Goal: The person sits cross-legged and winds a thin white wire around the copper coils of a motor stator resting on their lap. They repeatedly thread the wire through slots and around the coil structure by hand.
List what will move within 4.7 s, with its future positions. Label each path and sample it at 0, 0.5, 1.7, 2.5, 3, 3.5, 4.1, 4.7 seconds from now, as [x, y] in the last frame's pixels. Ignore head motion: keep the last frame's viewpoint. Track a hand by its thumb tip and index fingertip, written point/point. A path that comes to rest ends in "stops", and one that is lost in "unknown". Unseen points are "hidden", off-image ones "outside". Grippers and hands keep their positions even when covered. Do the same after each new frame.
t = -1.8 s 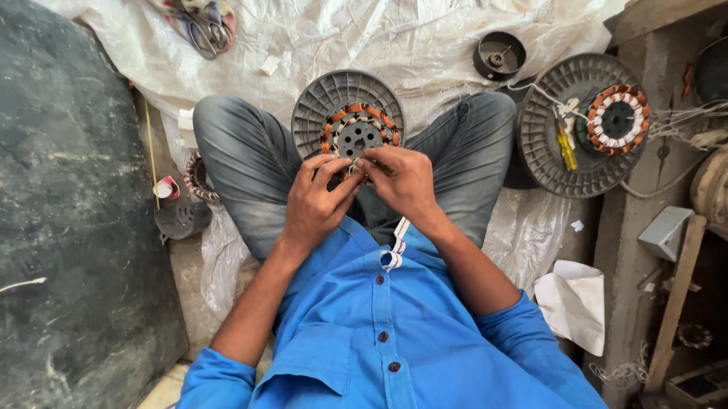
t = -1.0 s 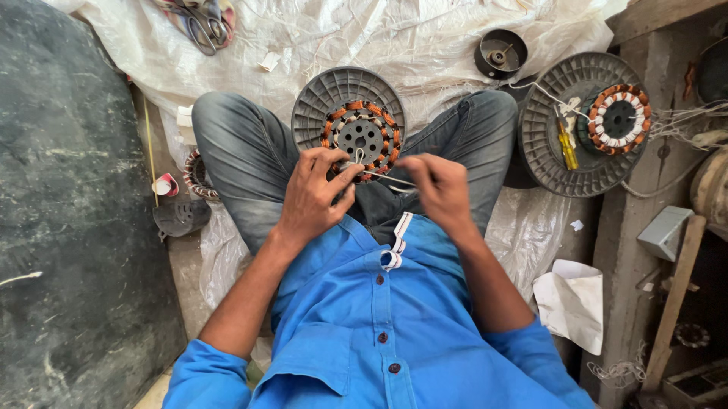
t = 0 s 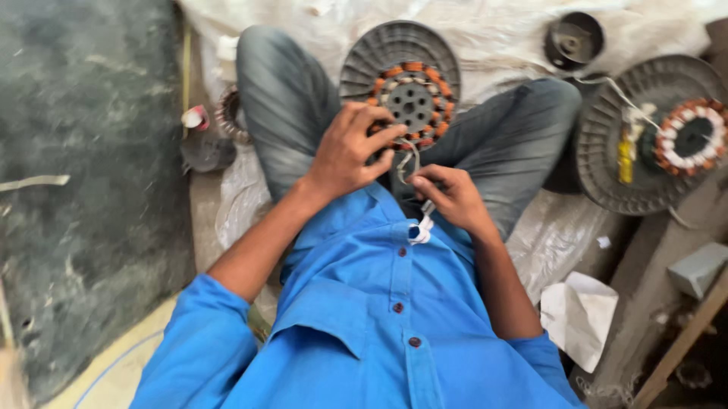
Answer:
thin white wire: [405, 162] [425, 163] [410, 174] [460, 184] [458, 179] [407, 167] [399, 177] [393, 169]
left hand: [389, 151]/[400, 125] [391, 155]/[406, 130] [383, 158]/[391, 131] [426, 202]/[428, 190] [422, 194]/[427, 180] [402, 174]/[405, 163] [390, 163]/[392, 165] [376, 152]/[380, 152]
right hand: [414, 179]/[410, 178] [440, 186]/[436, 184] [447, 235]/[442, 227] [541, 165]/[540, 158] [558, 128]/[564, 110] [419, 169]/[419, 155] [414, 173]/[421, 165] [412, 132]/[419, 128]

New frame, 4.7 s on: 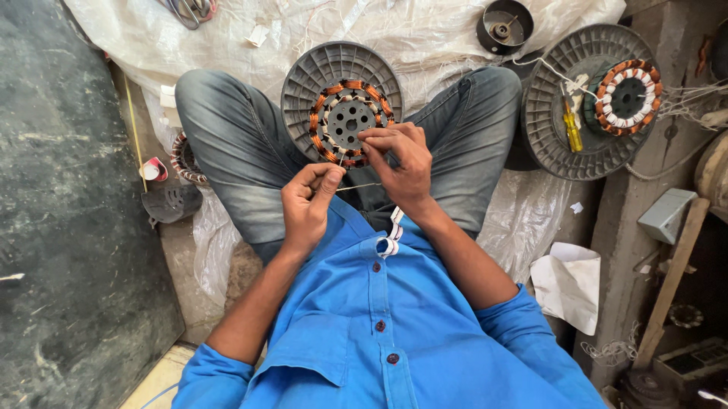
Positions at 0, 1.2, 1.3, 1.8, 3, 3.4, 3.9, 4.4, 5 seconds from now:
thin white wire: [355, 186] [366, 182] [375, 179] [361, 183] [362, 201] [375, 224] [376, 198] [366, 184] [362, 179]
left hand: [334, 173]/[340, 171] [349, 170]/[346, 164] [365, 192]/[362, 187] [350, 196]/[355, 198] [354, 172]/[353, 156] [365, 194]/[373, 175] [361, 200]/[371, 183] [348, 190]/[361, 177] [353, 156]/[351, 147]
right hand: [365, 147]/[370, 142] [363, 146]/[363, 136] [380, 144]/[380, 136] [368, 185]/[366, 167] [395, 252]/[392, 252] [459, 292]/[446, 292] [395, 175]/[392, 178] [371, 186]/[365, 189] [367, 189]/[363, 192]

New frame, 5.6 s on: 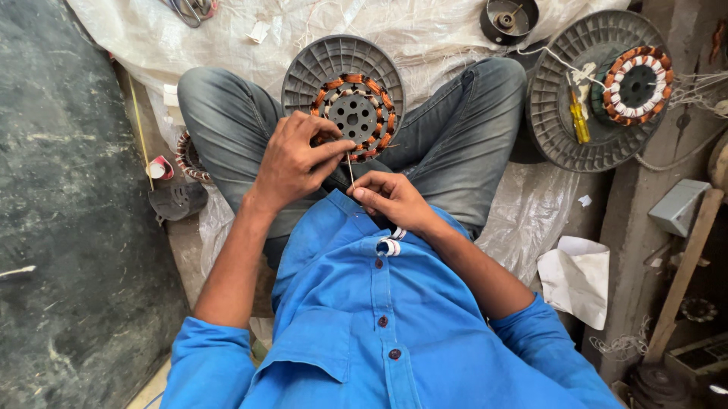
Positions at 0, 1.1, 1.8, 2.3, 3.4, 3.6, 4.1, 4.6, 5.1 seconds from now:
thin white wire: [351, 174] [350, 175] [354, 172] [353, 172] [390, 195] [383, 199] [378, 198] [368, 200] [360, 190]
left hand: [339, 159]/[349, 144] [339, 154]/[345, 138] [343, 165]/[348, 141] [342, 165]/[347, 143] [382, 215]/[382, 188] [391, 213]/[389, 191] [395, 213]/[387, 192] [379, 201]/[377, 195] [350, 175]/[348, 164]
right hand: [356, 193]/[349, 195] [355, 198]/[343, 198] [362, 198]/[349, 197] [361, 197]/[350, 195] [435, 165]/[431, 167] [404, 167]/[398, 170] [399, 162]/[398, 164] [372, 170]/[375, 175] [375, 182]/[375, 175]

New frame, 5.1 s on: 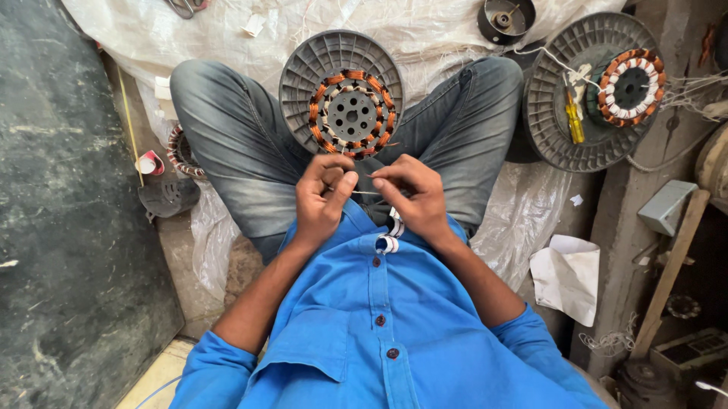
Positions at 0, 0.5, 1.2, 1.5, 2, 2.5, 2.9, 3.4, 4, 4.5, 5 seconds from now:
thin white wire: [362, 192] [367, 191] [370, 193] [366, 190] [371, 175] [368, 176] [369, 168] [367, 165] stops
left hand: [352, 177]/[349, 166] [357, 177]/[355, 173] [359, 186]/[356, 189] [358, 183]/[356, 183] [361, 180]/[362, 177] [364, 180]/[362, 177] [362, 179]/[361, 172] [362, 178]/[361, 171] [359, 176]/[356, 165] [357, 174]/[352, 161] [350, 168]/[344, 152]
right hand: [377, 184]/[376, 176] [386, 177]/[389, 169] [385, 183]/[385, 171] [382, 173]/[386, 169] [372, 132]/[379, 130] [364, 141]/[372, 138] [362, 129]/[368, 122] [358, 133]/[363, 125] [357, 126]/[362, 119] [357, 131]/[361, 123] [366, 128]/[368, 122]

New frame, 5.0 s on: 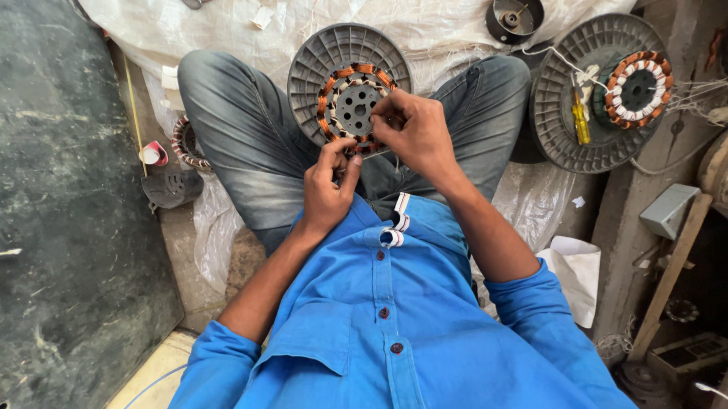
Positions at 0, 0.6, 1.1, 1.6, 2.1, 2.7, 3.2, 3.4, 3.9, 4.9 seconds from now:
thin white wire: [375, 155] [379, 153] [378, 153] [375, 157] [375, 156] [377, 154] [380, 157] [371, 154] [363, 166] [370, 169]
left hand: [358, 160]/[352, 144] [369, 156]/[358, 139] [368, 151]/[361, 143] [361, 149]/[358, 142] [371, 154]/[360, 143] [367, 150]/[360, 144] [364, 147]/[357, 141] [360, 149]/[355, 144] [362, 186]/[368, 190] [355, 148]/[348, 136]
right hand: [376, 120]/[378, 114] [371, 122]/[372, 113] [372, 123]/[373, 115] [374, 134]/[370, 125] [367, 125]/[368, 119] [368, 124]/[368, 115] [375, 132]/[374, 119] [373, 126]/[374, 110] [385, 155]/[386, 146] [374, 218]/[372, 215]

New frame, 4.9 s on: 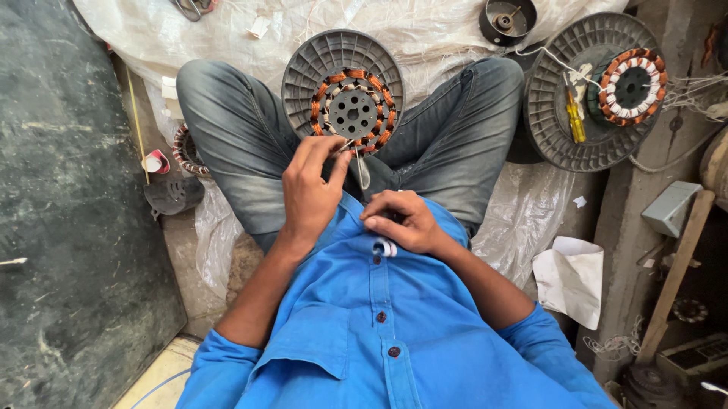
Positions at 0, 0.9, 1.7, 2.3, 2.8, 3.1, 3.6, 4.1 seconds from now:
thin white wire: [363, 174] [366, 186] [368, 200] [365, 186] [363, 186] [362, 192] [359, 182] [357, 190]
left hand: [347, 153]/[340, 141] [373, 218]/[378, 199] [369, 194]/[364, 185] [381, 148]/[375, 136] [371, 141]/[366, 135] [387, 151]/[382, 140] [330, 136]/[322, 133] [357, 208]/[377, 196]
right hand: [368, 222]/[366, 219] [380, 168]/[375, 174] [375, 196]/[375, 188] [370, 211]/[368, 204] [368, 208]/[365, 203] [364, 211]/[362, 207] [360, 223]/[356, 220] [368, 247]/[363, 245]

